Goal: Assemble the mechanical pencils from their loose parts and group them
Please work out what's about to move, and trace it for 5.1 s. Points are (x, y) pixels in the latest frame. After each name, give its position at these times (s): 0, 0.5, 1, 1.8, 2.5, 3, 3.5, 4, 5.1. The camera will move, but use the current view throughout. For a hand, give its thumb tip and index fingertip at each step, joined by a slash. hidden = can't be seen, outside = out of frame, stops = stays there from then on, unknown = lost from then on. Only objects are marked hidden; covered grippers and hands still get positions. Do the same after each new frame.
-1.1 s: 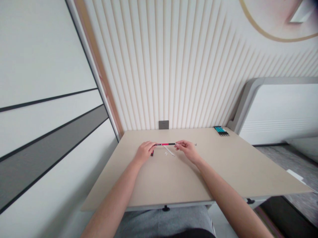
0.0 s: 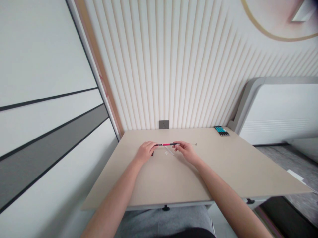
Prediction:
left hand: (157, 147)/(158, 146) (157, 147)/(159, 145) (156, 146)/(158, 144) (157, 146)/(158, 145) (157, 146)/(154, 148) (158, 148)/(155, 151) (158, 148)/(154, 151) (157, 146)/(154, 149) (158, 146)/(154, 146)
right hand: (176, 146)/(173, 144) (178, 143)/(174, 151) (177, 144)/(176, 148) (178, 144)/(177, 147) stops

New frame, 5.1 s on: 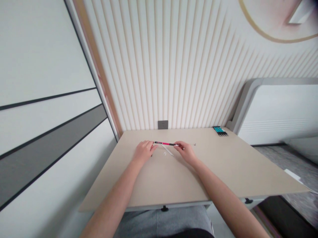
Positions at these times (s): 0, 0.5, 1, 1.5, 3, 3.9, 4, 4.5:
red and black mechanical pencil: (165, 143) (165, 146) (163, 146) (212, 131) stops
black pencil grip: hidden hidden (179, 145) (179, 145) (179, 145) (179, 145) (177, 145) (170, 145)
left hand: (157, 146)/(153, 146) (156, 148)/(156, 147) (153, 145)/(154, 142) (152, 144)/(153, 146) (147, 145)/(149, 143) (152, 149)/(153, 148) (152, 149)/(153, 149) (156, 149)/(157, 146)
right hand: (175, 146)/(174, 146) (175, 146)/(176, 152) (173, 150)/(171, 151) (215, 135)/(215, 136) (220, 136)/(223, 138) (181, 141)/(183, 144) (179, 143)/(180, 146) (173, 146)/(170, 145)

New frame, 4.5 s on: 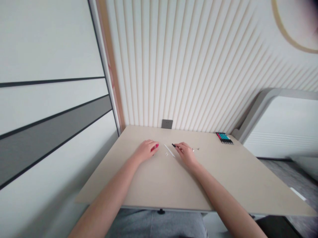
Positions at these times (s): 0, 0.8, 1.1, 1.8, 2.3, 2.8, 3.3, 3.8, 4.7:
black pencil grip: (174, 145) (165, 148) (163, 147) (164, 149) (164, 151) (165, 152) (164, 149) (167, 150) (162, 147)
small silver pencil tip: (193, 149) (193, 149) (193, 149) (192, 148) (172, 150) (169, 152) (169, 151) hidden hidden
left hand: (159, 148)/(160, 145) (165, 150)/(168, 148) (164, 150)/(166, 147) (165, 152)/(165, 150) (167, 154)/(165, 152) (168, 155)/(166, 154) (166, 152)/(166, 150) (167, 151)/(168, 150) (163, 150)/(164, 147)
right hand: (177, 148)/(174, 146) (182, 146)/(180, 146) (196, 147)/(194, 148) (192, 148)/(191, 148) (174, 150)/(172, 150) (171, 152)/(169, 152) (171, 153)/(168, 150) (170, 155)/(168, 151) (177, 153)/(176, 155)

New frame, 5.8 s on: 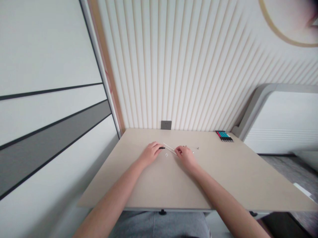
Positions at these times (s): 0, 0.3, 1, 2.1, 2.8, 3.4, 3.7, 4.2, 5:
black pencil grip: (162, 148) (161, 147) (164, 151) (165, 152) (165, 153) (172, 148) (177, 150) (179, 148) (181, 150)
white inner pencil tube: (170, 147) (175, 143) (176, 146) (174, 148) (172, 151) (178, 144) (177, 141) (177, 141) (174, 147)
left hand: (161, 150)/(165, 147) (162, 149)/(163, 147) (165, 154)/(167, 151) (166, 155)/(167, 153) (168, 155)/(167, 154) (160, 148)/(160, 147) (157, 151)/(155, 150) (158, 152)/(158, 150) (160, 150)/(161, 149)
right hand: (176, 150)/(175, 152) (179, 146)/(176, 146) (173, 149)/(172, 148) (169, 154)/(167, 152) (169, 153)/(165, 150) (175, 148)/(172, 147) (177, 147)/(175, 144) (178, 146)/(177, 144) (178, 149)/(175, 149)

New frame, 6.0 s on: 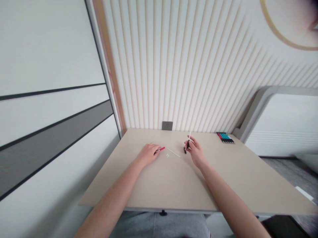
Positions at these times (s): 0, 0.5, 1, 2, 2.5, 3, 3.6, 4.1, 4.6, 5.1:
black pencil grip: (188, 145) (192, 145) (195, 144) hidden hidden hidden hidden hidden hidden hidden
white inner pencil tube: (189, 138) (195, 139) (197, 142) (198, 142) (215, 142) (213, 142) (178, 149) (172, 158) (172, 158) (170, 160)
right hand: (189, 141)/(188, 137) (193, 141)/(192, 141) (197, 138)/(195, 145) (201, 137)/(195, 142) (221, 137)/(214, 139) (217, 137)/(210, 139) (183, 147)/(183, 151) (172, 158)/(169, 158) (172, 158)/(168, 158) (171, 160)/(166, 157)

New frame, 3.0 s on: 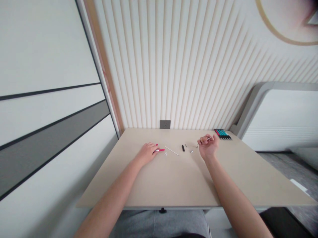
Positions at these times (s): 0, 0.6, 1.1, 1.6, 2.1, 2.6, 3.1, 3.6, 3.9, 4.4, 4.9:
white inner pencil tube: (210, 139) (176, 147) (170, 157) (170, 157) (168, 159) (163, 160) (173, 152) (173, 151) (173, 151) (174, 151) (175, 149)
right hand: (214, 134)/(207, 137) (181, 145)/(181, 149) (170, 157)/(167, 157) (170, 157)/(167, 156) (169, 159)/(164, 156) (164, 159)/(161, 159) (172, 153)/(171, 152) (173, 151)/(171, 150) (174, 151)/(170, 150) (172, 151)/(170, 150) (173, 150)/(171, 147)

